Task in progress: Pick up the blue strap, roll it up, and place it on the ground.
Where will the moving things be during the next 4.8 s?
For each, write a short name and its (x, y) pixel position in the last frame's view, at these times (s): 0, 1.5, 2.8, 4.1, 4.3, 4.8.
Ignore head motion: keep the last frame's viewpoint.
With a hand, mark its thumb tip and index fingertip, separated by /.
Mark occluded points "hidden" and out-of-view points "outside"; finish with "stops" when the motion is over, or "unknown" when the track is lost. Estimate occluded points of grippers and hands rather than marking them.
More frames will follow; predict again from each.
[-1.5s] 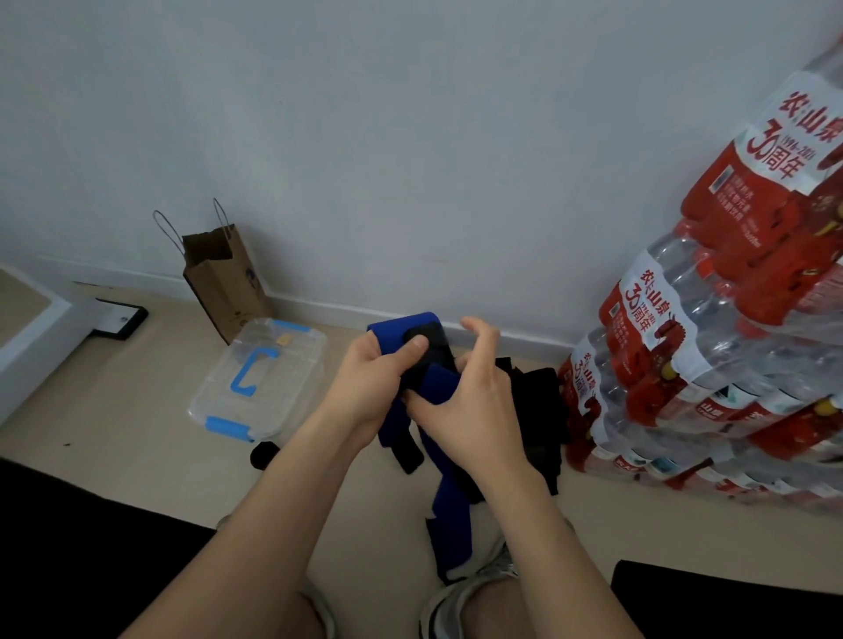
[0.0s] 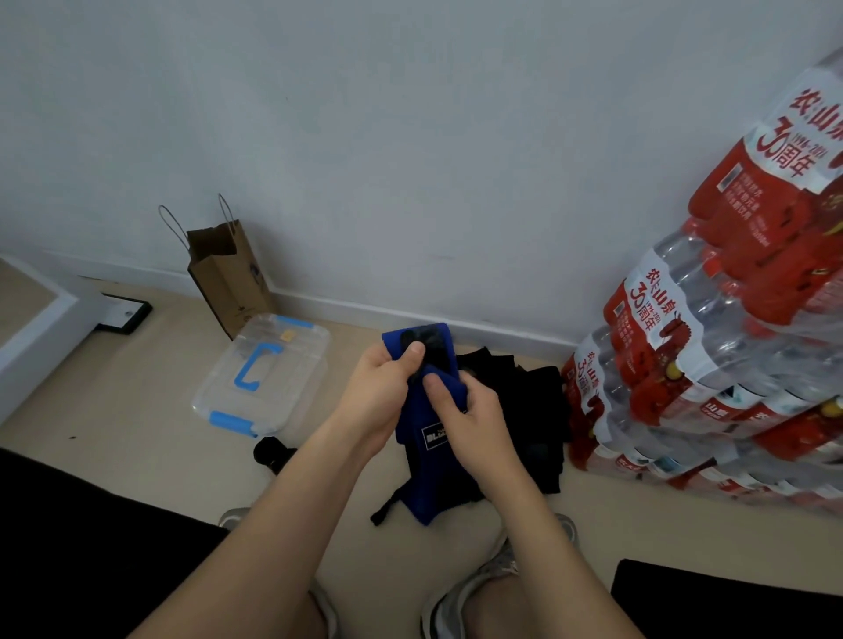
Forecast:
blue wrist strap: (428, 415) (425, 450) (377, 370) (372, 182) (382, 176) (403, 185)
left hand: (415, 349)/(436, 347) (381, 386)/(380, 409) (372, 296)/(351, 261) (376, 68)/(387, 86) (388, 65)/(396, 65) (385, 63)/(395, 78)
right hand: (426, 377)/(428, 375) (439, 477)/(430, 468) (387, 284)/(385, 292) (396, 83)/(437, 127) (415, 79)/(407, 77) (415, 105)/(398, 82)

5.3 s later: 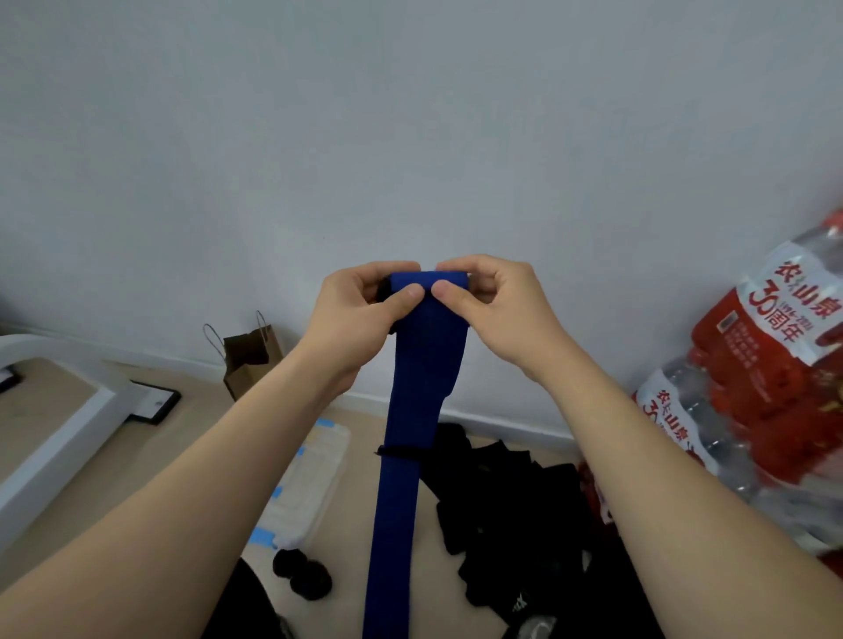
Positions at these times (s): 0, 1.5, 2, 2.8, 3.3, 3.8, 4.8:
blue wrist strap: (421, 375) (422, 363) (428, 359) (428, 351) (418, 334) stops
left hand: (415, 290)/(416, 270) (431, 268)/(426, 289) (428, 299)/(436, 296) (429, 271)/(428, 272) (417, 268)/(419, 252) (408, 266)/(419, 254) (407, 240)/(426, 229)
right hand: (441, 284)/(439, 268) (443, 293)/(445, 281) (443, 310)/(447, 295) (445, 272)/(436, 266) (438, 270)/(439, 250) (465, 238)/(424, 259) (451, 248)/(441, 278)

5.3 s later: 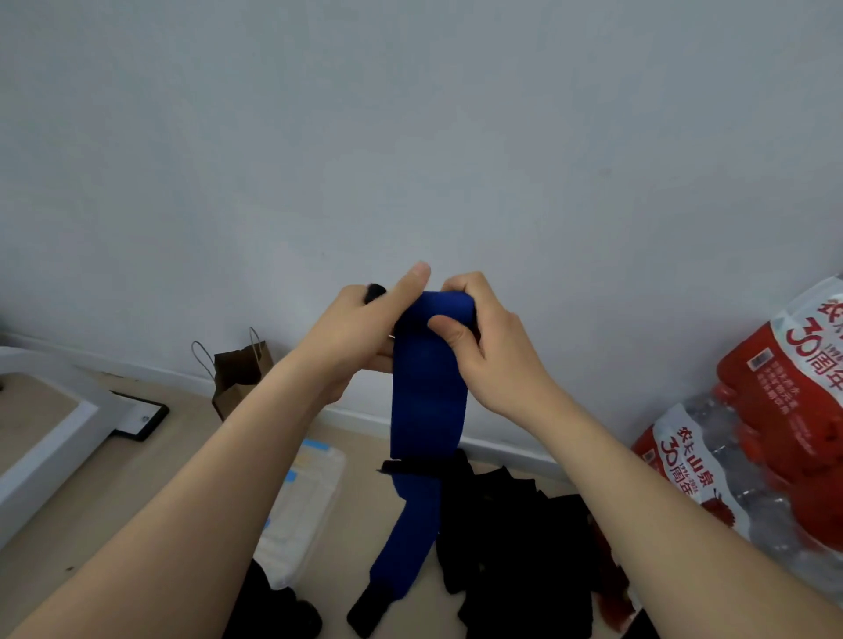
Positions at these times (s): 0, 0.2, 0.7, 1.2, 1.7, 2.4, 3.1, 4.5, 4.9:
blue wrist strap: (428, 382) (427, 381) (432, 383) (430, 377) (430, 374) (436, 368) (431, 368) (444, 364) (441, 350)
left hand: (422, 273)/(427, 318) (433, 295)/(434, 316) (430, 308)/(439, 310) (430, 286)/(433, 335) (436, 324)/(429, 317) (442, 331)/(451, 321) (444, 351)/(440, 331) (447, 318)/(453, 319) (443, 315)/(442, 307)
right hand: (437, 315)/(445, 307) (447, 302)/(440, 314) (446, 317)/(442, 296) (450, 316)/(443, 309) (448, 331)/(449, 311) (458, 344)/(456, 300) (458, 319)/(454, 305) (468, 317)/(468, 336) (456, 322)/(454, 302)

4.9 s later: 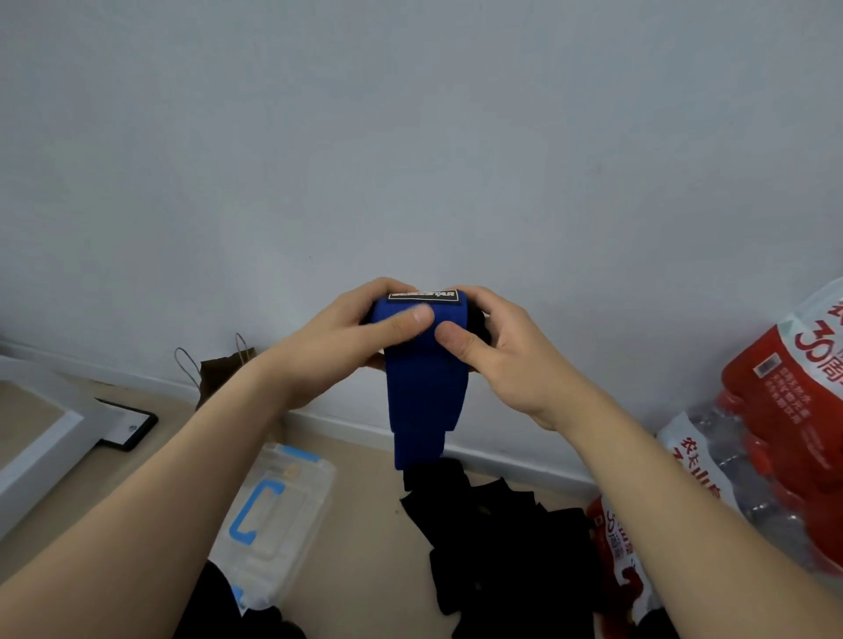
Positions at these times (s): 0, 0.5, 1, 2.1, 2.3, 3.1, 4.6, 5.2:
blue wrist strap: (425, 356) (423, 317) (429, 302) (430, 329) (425, 333) (414, 340) (416, 321) (416, 310)
left hand: (426, 318)/(427, 310) (427, 336)/(400, 291) (449, 315)/(408, 281) (433, 314)/(428, 280) (418, 311)/(422, 285) (421, 318)/(418, 300) (425, 324)/(420, 284) (407, 296)/(419, 287)
right hand: (441, 326)/(440, 305) (439, 321)/(418, 311) (446, 284)/(429, 300) (443, 298)/(430, 317) (434, 313)/(427, 312) (422, 321)/(434, 305) (421, 336)/(446, 302) (426, 333)/(422, 321)

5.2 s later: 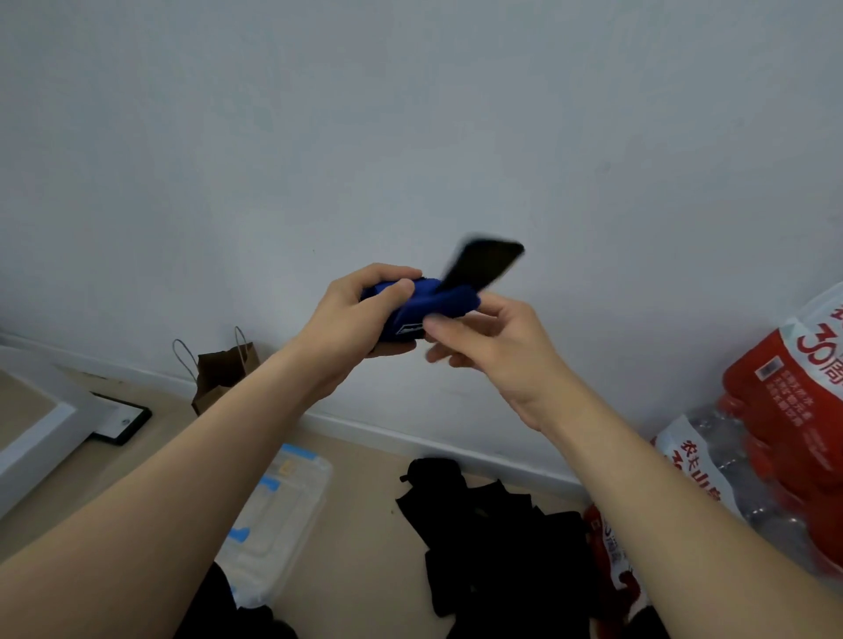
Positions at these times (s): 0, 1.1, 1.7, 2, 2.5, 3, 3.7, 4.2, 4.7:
blue wrist strap: (421, 303) (437, 307) (431, 299) (444, 305) (436, 328) (422, 318) (417, 314) (387, 331) (353, 534)
left hand: (413, 289)/(425, 281) (460, 366)/(411, 284) (464, 341)/(416, 266) (463, 349)/(431, 264) (424, 275)/(436, 290) (420, 316)/(415, 282) (410, 283)/(398, 286) (363, 283)/(362, 295) (316, 512)/(338, 487)
right hand: (431, 325)/(428, 314) (456, 287)/(447, 296) (451, 283)/(454, 302) (461, 276)/(420, 293) (447, 283)/(429, 302) (421, 296)/(387, 311) (435, 268)/(412, 292) (392, 289)/(348, 314) (340, 600)/(335, 509)

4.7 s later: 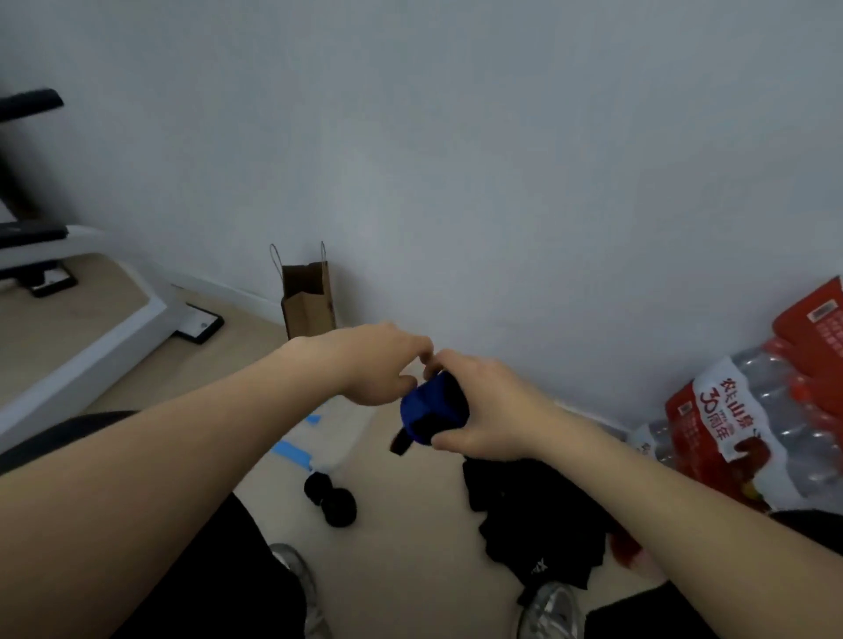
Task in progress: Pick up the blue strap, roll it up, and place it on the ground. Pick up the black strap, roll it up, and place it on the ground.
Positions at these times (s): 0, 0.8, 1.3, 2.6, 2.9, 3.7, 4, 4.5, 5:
blue wrist strap: (432, 408) (365, 483) stops
black wrist strap with white logo: hidden hidden hidden (566, 458) (590, 419) (551, 391) (563, 420) (545, 396) (480, 483)
left hand: (416, 375)/(429, 364) (348, 430)/(342, 435) (417, 405)/(412, 418) (519, 461)/(520, 460) (582, 457)/(576, 436) (549, 372)/(563, 372) (566, 396)/(569, 398) (553, 356)/(556, 373) (497, 399)/(507, 402)
right hand: (434, 440)/(430, 377) (363, 501)/(377, 459) (409, 501)/(400, 494) (584, 441)/(579, 447) (625, 402)/(608, 409) (582, 401)/(557, 402) (584, 402)/(561, 392) (631, 379)/(592, 368) (474, 503)/(466, 514)

